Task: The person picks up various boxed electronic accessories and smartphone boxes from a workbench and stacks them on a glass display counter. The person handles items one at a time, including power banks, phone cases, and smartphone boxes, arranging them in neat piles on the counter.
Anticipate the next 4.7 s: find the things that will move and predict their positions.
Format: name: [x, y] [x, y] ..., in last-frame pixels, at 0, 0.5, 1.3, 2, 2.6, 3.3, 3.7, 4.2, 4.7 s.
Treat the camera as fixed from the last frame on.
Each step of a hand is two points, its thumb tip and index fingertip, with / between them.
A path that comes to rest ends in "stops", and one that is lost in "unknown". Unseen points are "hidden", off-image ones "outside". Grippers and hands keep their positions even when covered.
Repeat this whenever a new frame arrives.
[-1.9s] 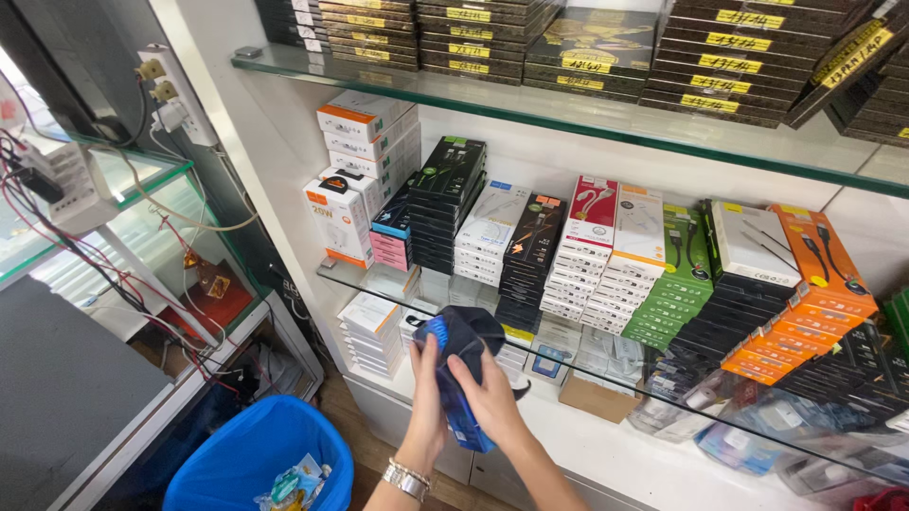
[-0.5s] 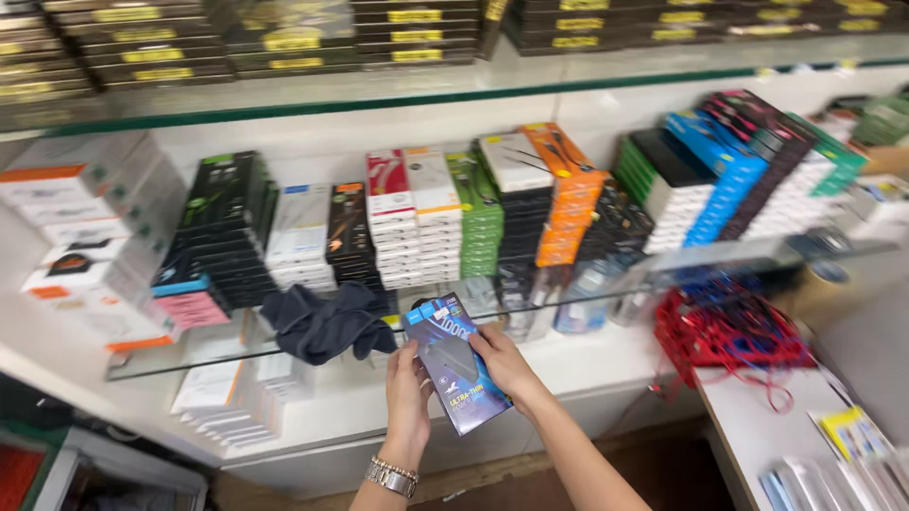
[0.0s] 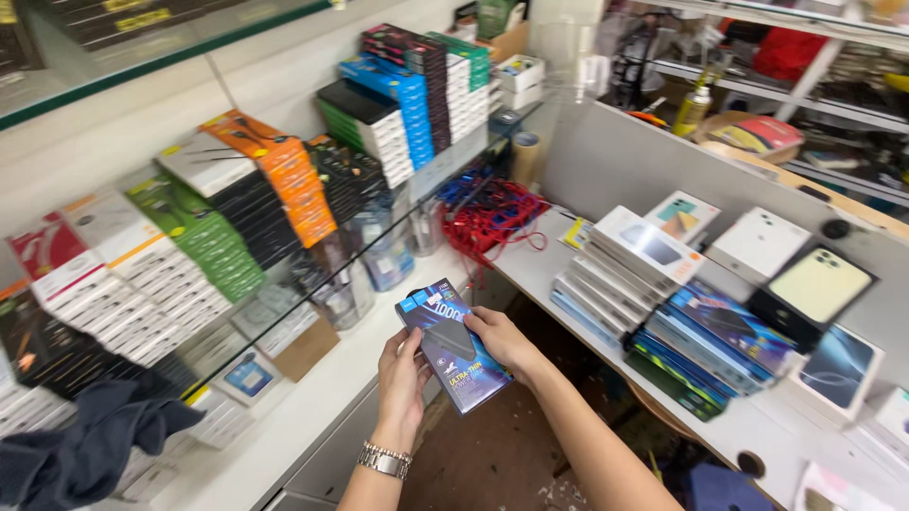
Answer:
dark blue power bank box: [453, 345] [612, 320] [677, 314] [707, 308] stops
stack of white and orange power bank boxes: [646, 247] [646, 247] [646, 247] [646, 247] [641, 246] [625, 254] [613, 261] [628, 254] [627, 256]
left hand: [416, 331]/[416, 328] [604, 307]/[594, 302] [684, 305]/[657, 305] [651, 314]/[634, 309] [605, 269]/[591, 281] [620, 254]/[622, 260] [597, 251]/[608, 254] [620, 256]/[614, 268] [616, 264]/[620, 268]
right hand: [467, 317]/[458, 316] [678, 313]/[660, 302] [779, 323]/[779, 324] [734, 308]/[751, 314] [660, 237]/[666, 226] [634, 233]/[646, 235] [635, 236]/[632, 237] [636, 235]/[648, 238] [633, 235]/[652, 236]

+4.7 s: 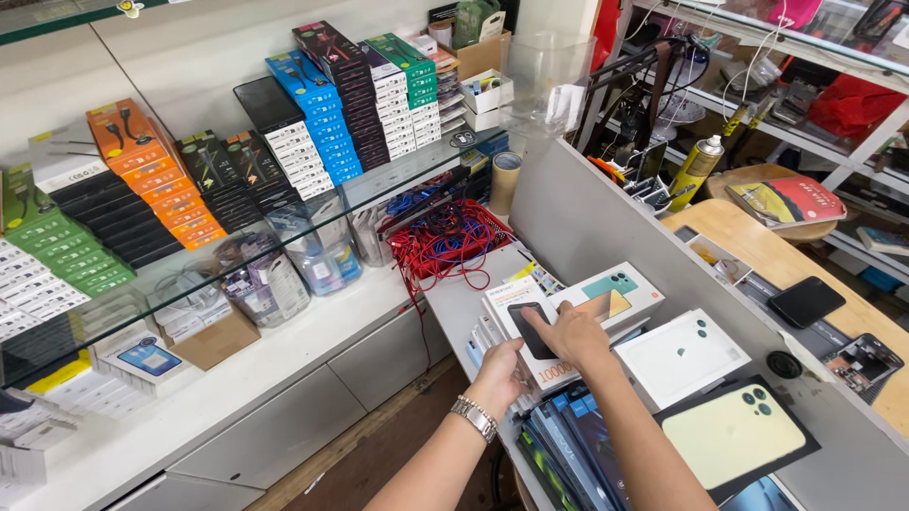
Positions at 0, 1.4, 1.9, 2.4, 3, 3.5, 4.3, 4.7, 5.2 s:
stack of white and orange power bank boxes: [531, 332] [500, 314] [513, 318] [511, 319] [642, 337] outside hidden hidden hidden
left hand: [520, 338]/[531, 342] [506, 335]/[476, 292] [519, 339]/[474, 297] [476, 303]/[501, 316] [602, 304]/[626, 326] outside outside unknown
right hand: [526, 312]/[567, 316] [526, 329]/[520, 287] [530, 331]/[524, 317] [535, 312]/[515, 321] [676, 349]/[640, 341] outside unknown

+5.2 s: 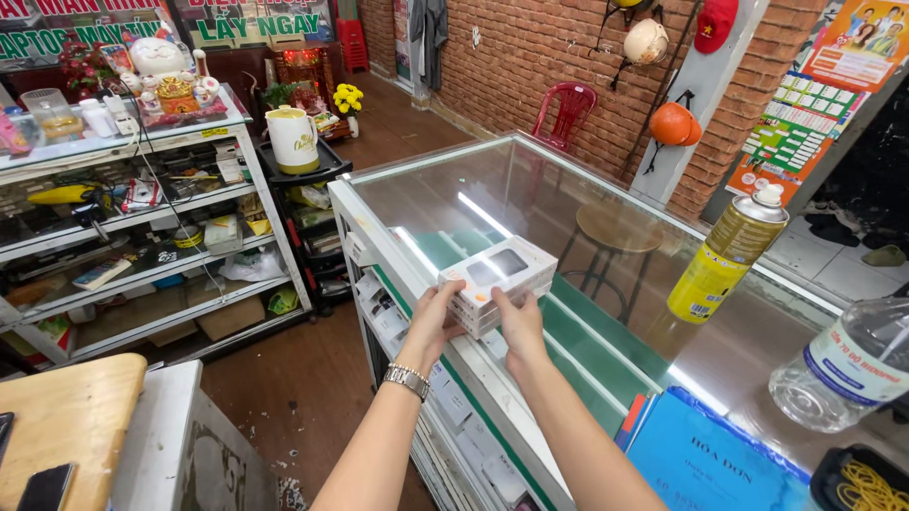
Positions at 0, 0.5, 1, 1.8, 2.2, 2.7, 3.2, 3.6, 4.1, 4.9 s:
stack of white and orange power bank boxes: [497, 278] [513, 279] [498, 301] stops
left hand: [460, 283]/[459, 286] [432, 300]/[419, 290] [235, 453]/[251, 437] outside unknown
right hand: [492, 291]/[506, 285] [483, 289]/[521, 264] [272, 411]/[287, 373] outside outside unknown

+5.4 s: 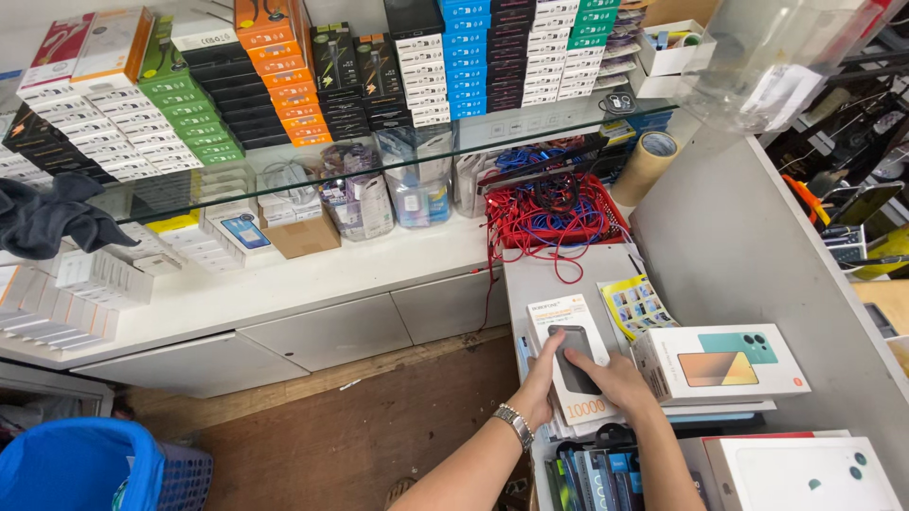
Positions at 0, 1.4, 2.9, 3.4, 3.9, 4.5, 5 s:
stack of white and orange power bank boxes: [572, 359] [456, 395] hidden hidden hidden hidden hidden
left hand: [560, 334]/[543, 355] [441, 367]/[468, 352] unknown
right hand: [572, 353]/[598, 367] [474, 411]/[486, 390] unknown

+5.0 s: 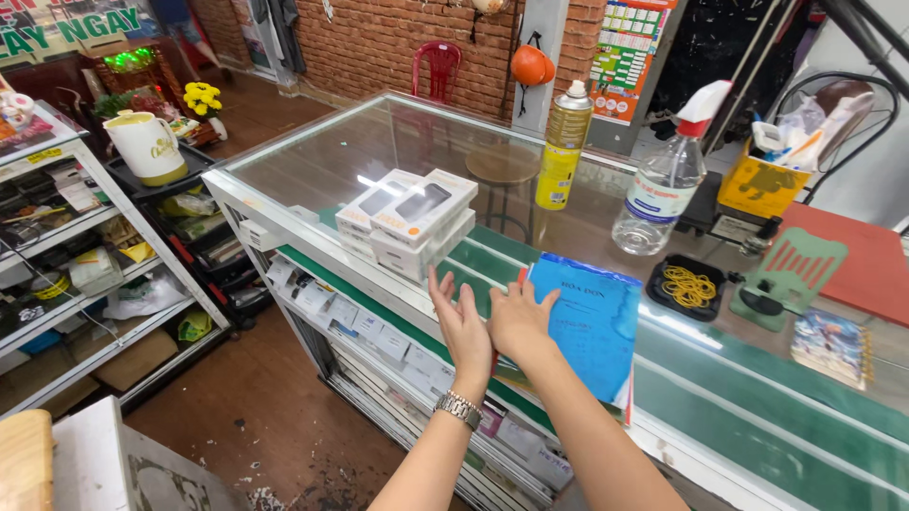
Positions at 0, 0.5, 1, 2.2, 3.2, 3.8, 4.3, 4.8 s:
stack of blue invoice books: [582, 326] [682, 365] [737, 376] stops
left hand: [466, 290]/[433, 270] [569, 309]/[555, 296] [553, 344]/[557, 331] outside unknown
right hand: [490, 320]/[497, 294] [577, 337]/[590, 322] [568, 363]/[578, 329] outside unknown

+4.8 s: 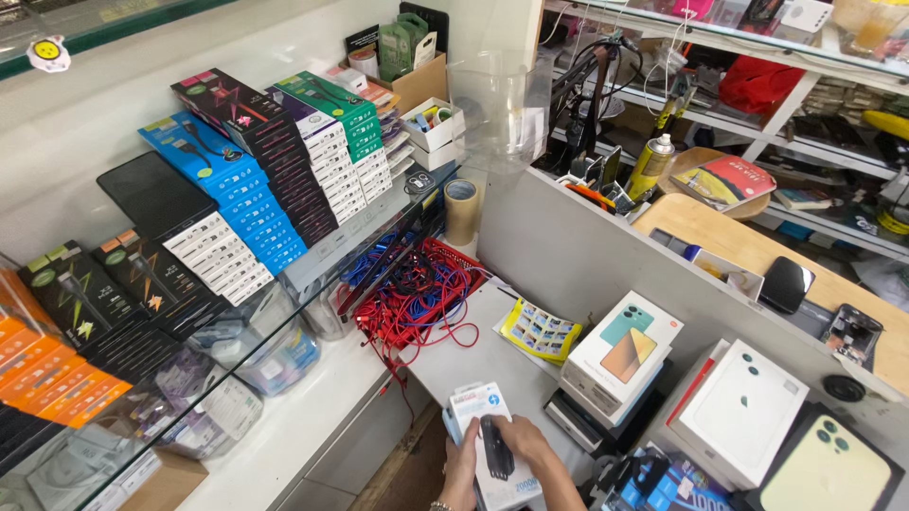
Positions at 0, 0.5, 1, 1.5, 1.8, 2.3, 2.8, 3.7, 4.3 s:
stack of white and blue power bank boxes: [491, 446] [497, 439] outside outside hidden hidden hidden hidden hidden
left hand: [474, 418]/[463, 433] [481, 389]/[508, 399] outside outside unknown
right hand: [493, 412]/[505, 424] [513, 430]/[530, 396] outside outside unknown

